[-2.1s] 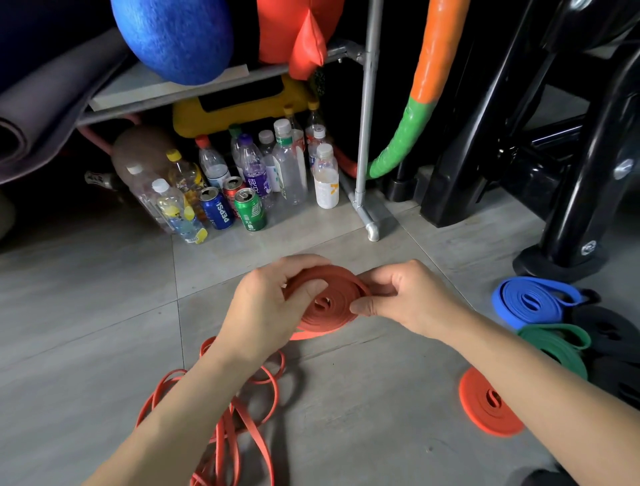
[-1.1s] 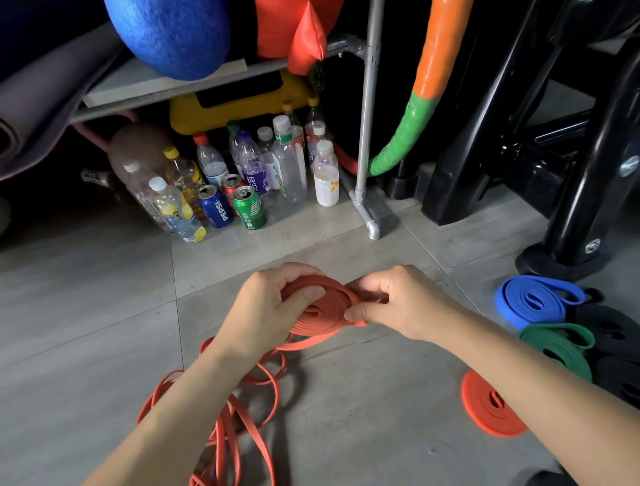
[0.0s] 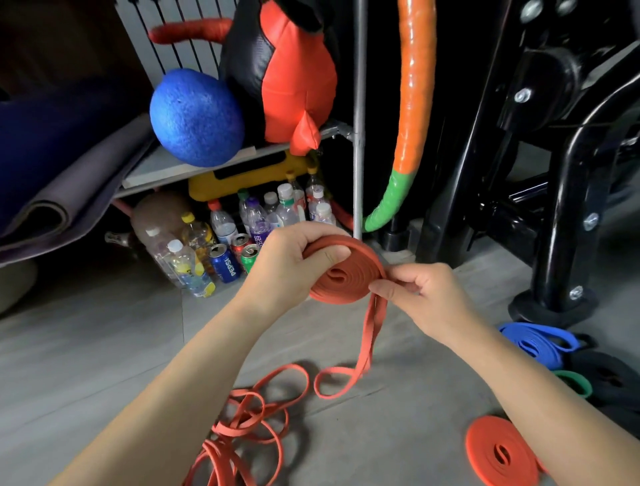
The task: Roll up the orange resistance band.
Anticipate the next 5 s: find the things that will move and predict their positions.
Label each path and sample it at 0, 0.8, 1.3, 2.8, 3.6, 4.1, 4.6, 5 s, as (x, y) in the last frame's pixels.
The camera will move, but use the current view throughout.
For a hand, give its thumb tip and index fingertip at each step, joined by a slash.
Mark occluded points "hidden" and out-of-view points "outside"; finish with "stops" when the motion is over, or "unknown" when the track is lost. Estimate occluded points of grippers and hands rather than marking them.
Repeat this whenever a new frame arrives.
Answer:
orange resistance band: (342, 273) (374, 351) (382, 413) (376, 390) (376, 365) (382, 377) (361, 332) (360, 331)
left hand: (343, 247)/(357, 240) (365, 333)/(391, 315) (369, 393)/(382, 369) (370, 376)/(388, 362) (370, 327)/(378, 330) (386, 344)/(397, 339) (367, 301)/(361, 300) (354, 297)/(358, 301)
right hand: (365, 285)/(363, 286) (376, 338)/(381, 338) (403, 400)/(420, 409) (403, 374)/(395, 375) (392, 367)/(391, 360) (389, 358)/(390, 357) (364, 311)/(363, 298) (359, 310)/(363, 297)

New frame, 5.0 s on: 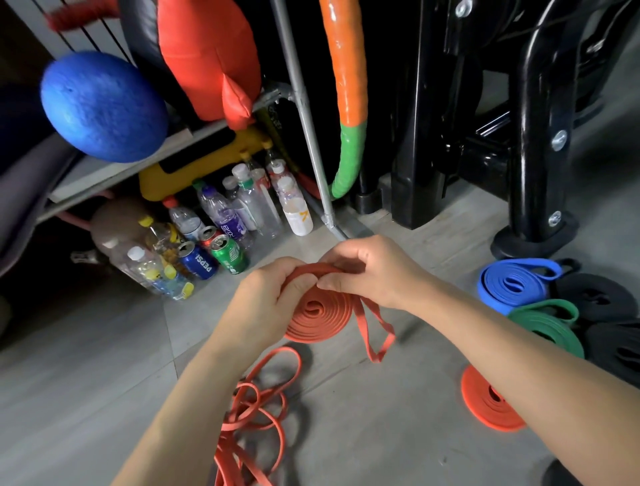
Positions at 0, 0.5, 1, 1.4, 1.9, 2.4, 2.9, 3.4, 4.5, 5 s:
orange resistance band: (320, 307) (256, 267) (226, 282) (225, 285) (275, 305) (314, 316) (334, 335) (318, 319) (335, 329) (340, 351)
left hand: (308, 271)/(314, 275) (231, 232)/(243, 234) (194, 251)/(208, 252) (193, 254)/(206, 254) (258, 278)/(265, 277) (307, 293)/(315, 291) (335, 314)/(352, 292) (303, 285)/(317, 274) (323, 305)/(330, 283) (342, 319)/(358, 302)
right hand: (316, 285)/(316, 270) (384, 368)/(383, 361) (404, 313)/(405, 322) (407, 325)/(419, 326) (388, 336)/(407, 327) (332, 310)/(329, 298) (339, 319)/(349, 323) (347, 320)/(345, 311) (359, 322)/(355, 312) (352, 335)/(351, 327)

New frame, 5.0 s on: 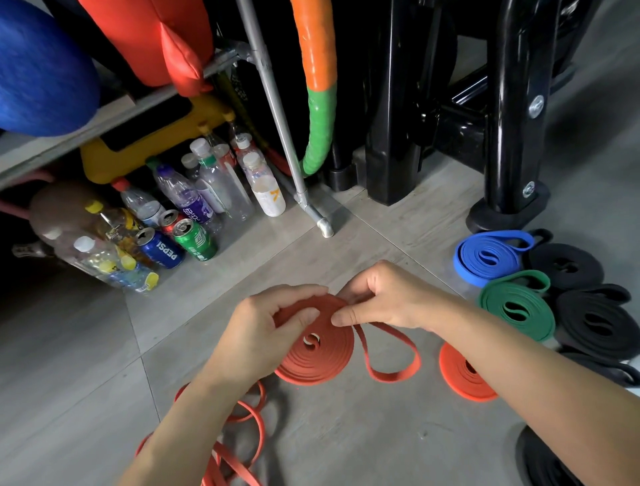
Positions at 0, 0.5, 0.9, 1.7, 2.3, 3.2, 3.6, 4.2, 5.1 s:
orange resistance band: (315, 342) (304, 342) (296, 322) (299, 351) (304, 339) (304, 363) (295, 345) (373, 410) (459, 434)
left hand: (315, 306)/(332, 288) (320, 317)/(322, 288) (304, 298)/(312, 273) (319, 317)/(329, 300) (312, 310)/(313, 306) (320, 315)/(329, 307) (299, 300)/(307, 294) (373, 360)/(377, 359) (427, 420)/(433, 416)
right hand: (328, 323)/(326, 314) (329, 328)/(324, 317) (328, 311)/(325, 298) (328, 322)/(327, 313) (337, 313)/(344, 312) (323, 326)/(325, 318) (341, 304)/(340, 298) (380, 393)/(401, 361) (462, 432)/(489, 406)

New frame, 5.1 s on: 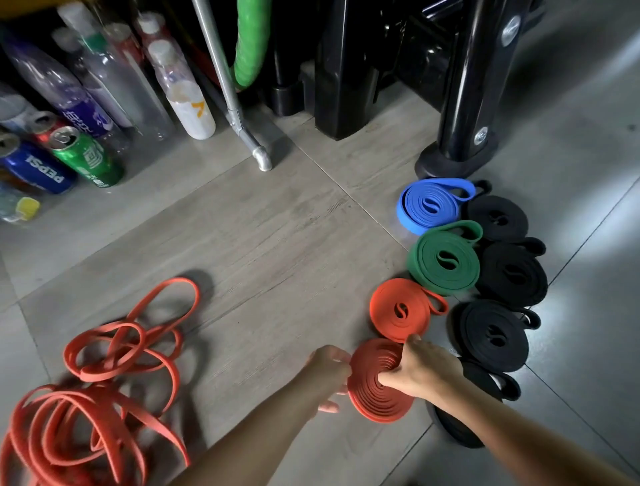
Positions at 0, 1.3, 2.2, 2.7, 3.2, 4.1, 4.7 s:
orange resistance band: (378, 380) (316, 452) stops
orange resistance band: (100, 396) (100, 396) (148, 392) (154, 346) (189, 356) (179, 357) (184, 354)
left hand: (350, 363)/(357, 359) (215, 381)/(220, 381) (74, 232)/(109, 216) unknown
right hand: (381, 371)/(409, 346) (273, 332)/(276, 322) (118, 303)/(114, 261) outside (162, 239)/(141, 235) (147, 253)/(141, 254) (156, 264)/(156, 244)

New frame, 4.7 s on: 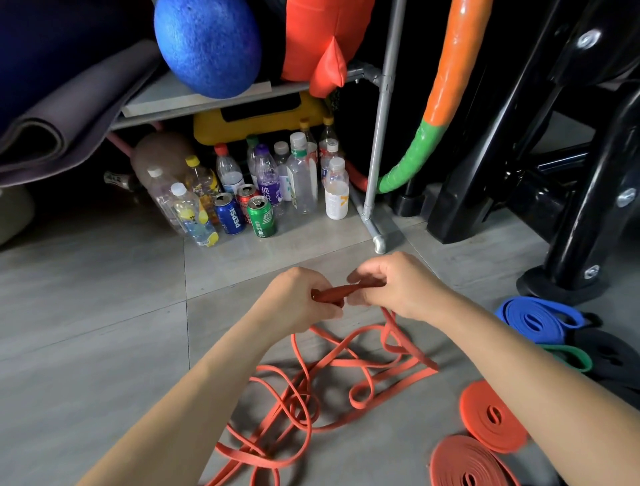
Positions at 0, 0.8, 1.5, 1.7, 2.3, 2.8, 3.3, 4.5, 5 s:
left hand: (340, 310)/(335, 306) (348, 289)/(349, 272) (338, 286)/(338, 279) (345, 298)/(354, 289) (345, 302)/(349, 284) (328, 271)/(333, 264) (339, 309)/(348, 295) (330, 294)/(344, 284) (328, 274)/(330, 265)
right hand: (343, 301)/(344, 288) (345, 289)/(344, 292) (348, 293)/(352, 293) (349, 306)/(350, 300) (350, 306)/(351, 302) (344, 287)/(349, 287) (341, 310)/(343, 303) (340, 298)/(342, 292) (343, 289)/(340, 281)

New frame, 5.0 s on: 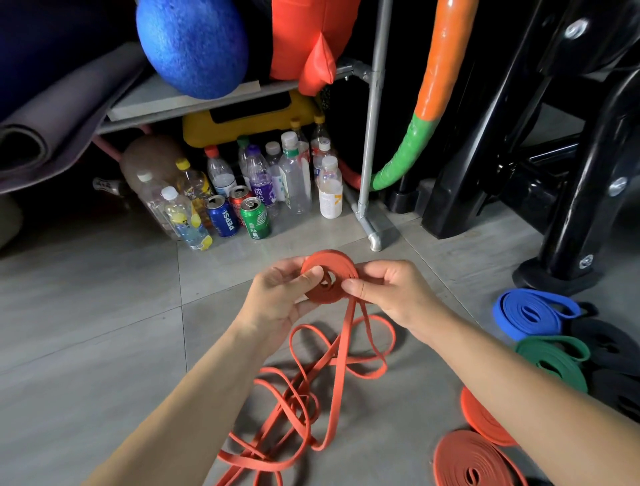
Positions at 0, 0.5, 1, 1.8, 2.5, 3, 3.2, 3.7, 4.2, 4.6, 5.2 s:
orange resistance band: (320, 366) (320, 367) (319, 368) (309, 363) (361, 315) (335, 339) (336, 340) (332, 345) (330, 345) (328, 353) (333, 346)
left hand: (324, 274)/(326, 264) (321, 284)/(330, 271) (324, 286)/(322, 275) (308, 250)/(307, 222) (317, 204)/(312, 172) (330, 244)/(333, 211) (334, 248)/(338, 216) (325, 247)/(332, 247) (319, 250)/(324, 246) (337, 283)/(348, 277) (323, 265)/(325, 259)
right hand: (339, 289)/(336, 280) (336, 307)/(339, 299) (348, 297)/(346, 287) (332, 292)/(339, 283) (380, 119)/(360, 103) (349, 244)/(349, 243) (353, 246)/(351, 246) (346, 269)/(346, 263) (346, 271)/(345, 272) (348, 293)/(347, 290) (354, 277)/(357, 279)

